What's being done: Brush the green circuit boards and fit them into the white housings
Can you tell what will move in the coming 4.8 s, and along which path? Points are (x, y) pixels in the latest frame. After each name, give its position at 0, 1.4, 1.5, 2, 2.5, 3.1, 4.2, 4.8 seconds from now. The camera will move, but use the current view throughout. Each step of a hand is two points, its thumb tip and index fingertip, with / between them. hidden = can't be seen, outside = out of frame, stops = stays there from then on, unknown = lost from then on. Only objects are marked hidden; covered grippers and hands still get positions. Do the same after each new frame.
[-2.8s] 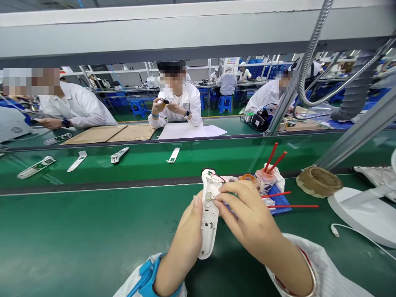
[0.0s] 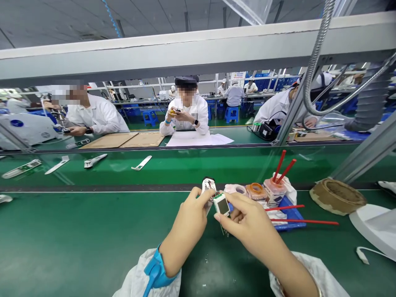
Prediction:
white housing with wired green circuit board: (211, 200) (226, 234) (229, 237) (229, 235) (221, 232) (223, 235) (227, 229) (225, 235)
left hand: (203, 202)/(217, 193) (222, 213)/(231, 193) (224, 213)/(231, 194) (232, 220)/(231, 190) (221, 209)/(228, 191) (217, 216)/(235, 216) (231, 215)/(225, 195) (230, 212)/(220, 186)
right hand: (220, 213)/(215, 199) (234, 208)/(225, 190) (235, 208)/(225, 190) (235, 210)/(227, 191) (229, 222)/(224, 193) (230, 225)/(227, 203) (235, 218)/(230, 201) (229, 218)/(223, 197)

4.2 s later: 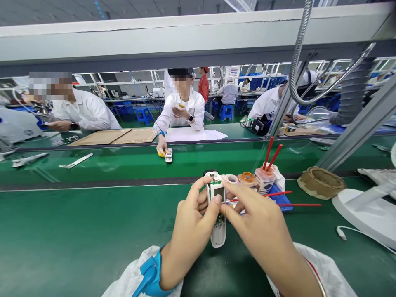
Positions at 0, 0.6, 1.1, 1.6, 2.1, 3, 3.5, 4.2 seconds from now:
white housing with wired green circuit board: (217, 210) (216, 214) (211, 202) (209, 199) (207, 202) (208, 201) (212, 206) (215, 202)
left hand: (220, 196)/(215, 179) (219, 192)/(211, 172) (211, 187)/(207, 173) (208, 182)/(202, 171) (208, 183)/(201, 174) (208, 180)/(206, 178) (213, 185)/(209, 178) (219, 179)/(213, 173)
right hand: (224, 199)/(219, 184) (218, 198)/(213, 180) (206, 200)/(205, 184) (209, 209)/(207, 190) (211, 212)/(205, 219) (220, 195)/(216, 189) (205, 195)/(205, 190) (211, 187)/(207, 189)

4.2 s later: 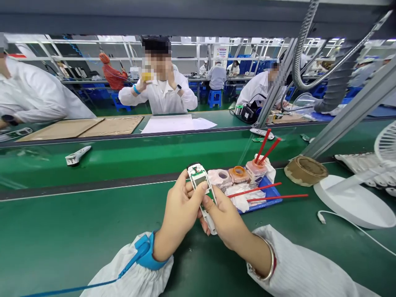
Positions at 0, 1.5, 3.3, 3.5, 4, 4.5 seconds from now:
white housing with wired green circuit board: (205, 197) (179, 151) hidden (137, 156) stops
white housing with wired green circuit board: (262, 133) (262, 133) (202, 140) (188, 149) (161, 201) (119, 210)
red-handled brush: (249, 191) (240, 190) (283, 222) (277, 216) (241, 176) (263, 123)
left hand: (208, 183)/(202, 174) (202, 131)/(196, 129) (207, 134)/(203, 130) (188, 136)/(185, 136) (163, 163)/(167, 159) (127, 161)/(135, 155)
right hand: (200, 192)/(196, 192) (261, 193)/(256, 189) (269, 218)/(259, 213) (264, 214)/(253, 218) (237, 172)/(234, 182) (260, 113)/(247, 127)

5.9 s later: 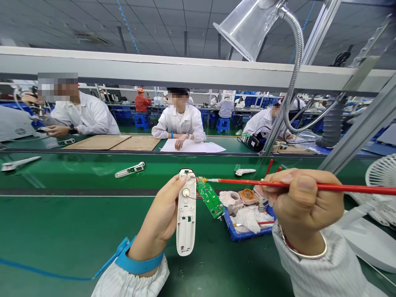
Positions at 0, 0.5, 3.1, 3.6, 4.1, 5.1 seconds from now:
white housing with wired green circuit board: (186, 212) (181, 212) (230, 170) (192, 190) stops
white housing with wired green circuit board: (245, 172) (245, 172) hidden hidden hidden (196, 201)
red-handled brush: (307, 172) (312, 164) hidden (333, 184) (324, 181) (287, 187)
left hand: (188, 175)/(192, 179) (181, 176)/(187, 176) (211, 160)/(214, 164) unknown

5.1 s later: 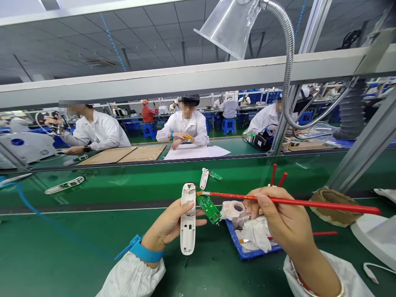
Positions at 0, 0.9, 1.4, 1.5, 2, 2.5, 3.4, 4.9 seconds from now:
white housing with wired green circuit board: (188, 219) (184, 220) (179, 246) (180, 252) (208, 262) (227, 294) (228, 284) (156, 219)
red-handled brush: (290, 201) (312, 177) (356, 200) (372, 210) (367, 293) (260, 291) (244, 279) (331, 223)
left hand: (196, 202)/(198, 198) (188, 198)/(195, 197) (191, 228)/(191, 212) (193, 233)/(193, 217) (201, 208)/(213, 212) (224, 230)/(242, 238) (228, 232)/(238, 233) (161, 199)/(158, 191)
right hand: (259, 198)/(253, 201) (305, 172)/(297, 171) (323, 190)/(307, 192) (336, 199)/(316, 199) (304, 252)/(305, 248) (235, 268)/(241, 285) (239, 257)/(228, 262) (345, 205)/(318, 215)

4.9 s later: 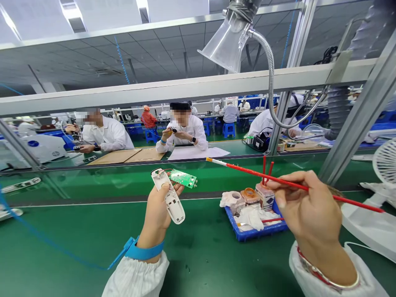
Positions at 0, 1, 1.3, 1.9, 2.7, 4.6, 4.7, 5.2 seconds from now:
white housing with wired green circuit board: (168, 196) (175, 195) (204, 214) (235, 226) (209, 236) (220, 166) (228, 166) (238, 165)
red-handled brush: (294, 185) (278, 179) (282, 174) (277, 198) (271, 224) (260, 210) (258, 210) (268, 207)
left hand: (172, 180)/(169, 176) (173, 180)/(170, 174) (206, 197)/(205, 193) (228, 210)/(226, 209) (206, 222)/(204, 219) (214, 160)/(215, 161) (216, 159)/(217, 160) unknown
right hand: (303, 173)/(285, 180) (288, 172)/(281, 182) (289, 168)/(285, 176) unknown

